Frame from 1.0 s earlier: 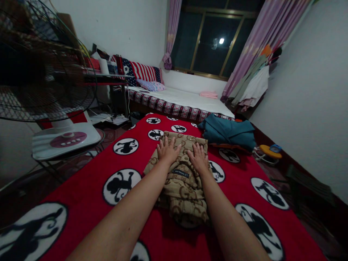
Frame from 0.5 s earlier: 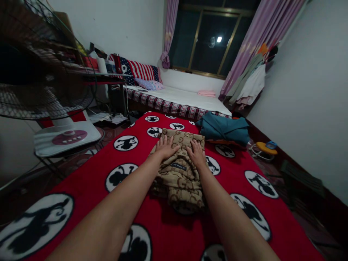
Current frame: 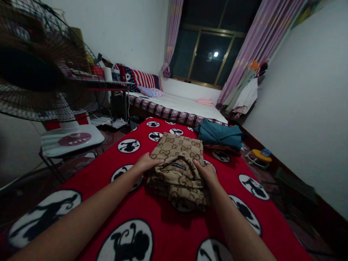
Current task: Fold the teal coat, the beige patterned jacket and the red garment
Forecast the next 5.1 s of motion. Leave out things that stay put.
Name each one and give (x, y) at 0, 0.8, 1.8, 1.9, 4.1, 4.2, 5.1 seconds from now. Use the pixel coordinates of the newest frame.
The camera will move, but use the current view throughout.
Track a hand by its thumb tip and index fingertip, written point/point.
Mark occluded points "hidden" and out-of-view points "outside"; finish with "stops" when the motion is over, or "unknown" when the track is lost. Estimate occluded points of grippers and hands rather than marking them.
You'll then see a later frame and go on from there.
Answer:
beige patterned jacket: (178, 171) (184, 157) (213, 132) (215, 133) (175, 131) (160, 153) (169, 151)
stack of folded clothes with teal coat: (220, 136) (220, 136) (220, 136) (220, 136) (180, 118) (164, 138) (165, 138)
dark red garment: hidden hidden hidden hidden (192, 102) (165, 117) (164, 120)
mustard yellow garment: hidden hidden hidden hidden (188, 122) (177, 119) (171, 124)
left hand: (163, 161)/(157, 155) (194, 182)/(201, 179) (173, 159)/(177, 160) (173, 159)/(177, 160) (179, 142)/(180, 137) (159, 152)/(159, 149) (159, 151)/(162, 138)
right hand: (194, 161)/(199, 165) (183, 159)/(187, 153) (221, 124)/(225, 123) (222, 127)/(225, 125) (176, 121)/(181, 119) (156, 131)/(157, 126) (185, 138)/(188, 137)

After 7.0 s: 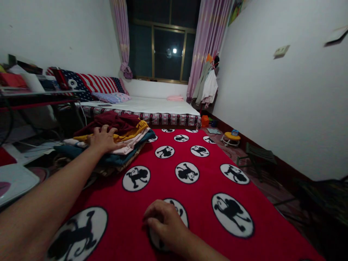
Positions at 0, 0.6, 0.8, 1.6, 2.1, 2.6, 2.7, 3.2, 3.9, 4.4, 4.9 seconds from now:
dark red garment: (114, 123) (114, 124) (115, 120) (174, 221) (167, 209) (166, 213) (167, 212) (170, 212) (186, 167) (178, 164) (173, 162)
mustard yellow garment: (128, 134) (114, 136) (114, 136) (114, 136) (119, 129) (107, 137) (107, 136) (107, 134) (105, 136) stops
left hand: (127, 142)/(116, 130) (117, 130)/(114, 128) (116, 130)/(114, 127) (164, 215)/(166, 205) (118, 139)/(114, 130) (65, 137)/(62, 141) (71, 135)/(67, 138) (122, 153)/(123, 145) (152, 167)/(153, 149) (171, 199)/(170, 188) (162, 188)/(165, 182)
right hand: (151, 222)/(143, 219) (146, 216)/(143, 216) (156, 193)/(154, 190) (189, 182)/(189, 176) (192, 176)/(189, 177) (193, 175)/(189, 176) (192, 176)/(189, 176) (187, 179)/(192, 169) (209, 144)/(212, 136) (200, 174)/(205, 166) (181, 167)/(190, 150)

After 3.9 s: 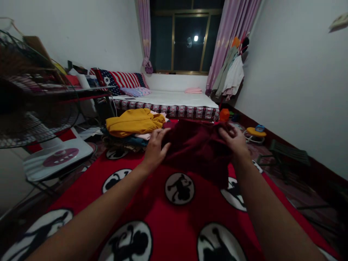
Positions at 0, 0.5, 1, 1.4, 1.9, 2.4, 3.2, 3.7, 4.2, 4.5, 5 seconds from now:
dark red garment: (197, 149) (191, 150) (186, 147) (178, 152) (186, 167) (197, 165) (198, 165) (196, 164) (196, 165) (196, 165) (198, 163)
left hand: (169, 145)/(170, 132) (183, 176)/(183, 168) (175, 166)/(178, 162) (160, 155)/(160, 150) (155, 154)/(155, 150) (179, 168)/(179, 163) (177, 168)/(178, 165) stops
right hand: (219, 131)/(224, 125) (210, 159)/(216, 154) (193, 151)/(202, 138) (184, 158)/(180, 157) (189, 156)/(192, 141) (227, 152)/(224, 149) (197, 174)/(196, 168) stops

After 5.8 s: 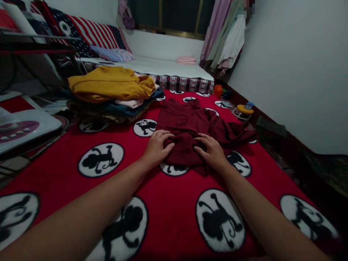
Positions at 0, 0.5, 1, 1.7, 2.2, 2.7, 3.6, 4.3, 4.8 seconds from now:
dark red garment: (193, 132) (193, 130) (197, 130) (194, 137) (193, 136) (196, 137) (185, 162) (188, 130) (191, 135)
left hand: (173, 145)/(175, 138) (172, 145)/(175, 139) (172, 140)/(172, 138) (141, 118)/(141, 118) (168, 162)/(184, 146) (140, 118)/(143, 120) (163, 131)/(164, 121) (148, 91)/(143, 73) (130, 154)/(147, 145)
right hand: (194, 148)/(193, 141) (195, 149)/(193, 142) (191, 167)/(192, 145) (241, 123)/(239, 125) (220, 173)/(203, 151) (255, 148)/(249, 135) (200, 127)/(208, 115) (218, 98)/(224, 86) (225, 181)/(212, 159)

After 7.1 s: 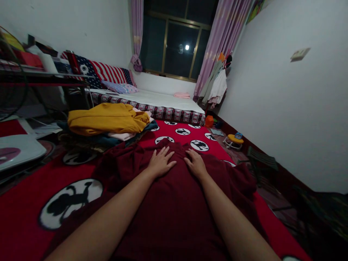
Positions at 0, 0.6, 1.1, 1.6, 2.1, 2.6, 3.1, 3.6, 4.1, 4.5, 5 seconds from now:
dark red garment: (175, 197) (174, 198) (174, 201) (178, 205) (179, 199) (172, 198) (167, 204) (168, 203) (169, 215) (184, 210) (177, 210)
left hand: (176, 162)/(174, 153) (160, 150)/(161, 146) (179, 168)/(180, 158) unknown
right hand: (186, 158)/(185, 152) (198, 151)/(198, 151) (179, 161)/(179, 154) (192, 158)/(189, 156) (208, 157)/(209, 156) (175, 164)/(174, 156) (175, 164)/(173, 158) (175, 164)/(173, 160) (176, 162)/(172, 162) (152, 194)/(157, 196) (173, 163)/(174, 153)

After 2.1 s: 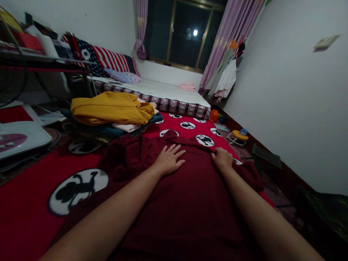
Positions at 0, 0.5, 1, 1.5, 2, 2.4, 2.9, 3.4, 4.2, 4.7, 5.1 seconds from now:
dark red garment: (182, 192) (176, 191) (171, 197) (172, 197) (175, 209) (191, 206) (182, 204) (181, 205) (194, 200) (193, 194) (192, 192)
right hand: (213, 153)/(215, 152) (179, 158)/(179, 150) (179, 158)/(178, 152) (180, 159)/(178, 154) (182, 157)/(178, 156) (158, 188)/(163, 190) (178, 157)/(179, 147) (180, 143)/(180, 143) (192, 148)/(195, 149) (181, 148)/(181, 150) (163, 136)/(166, 140)

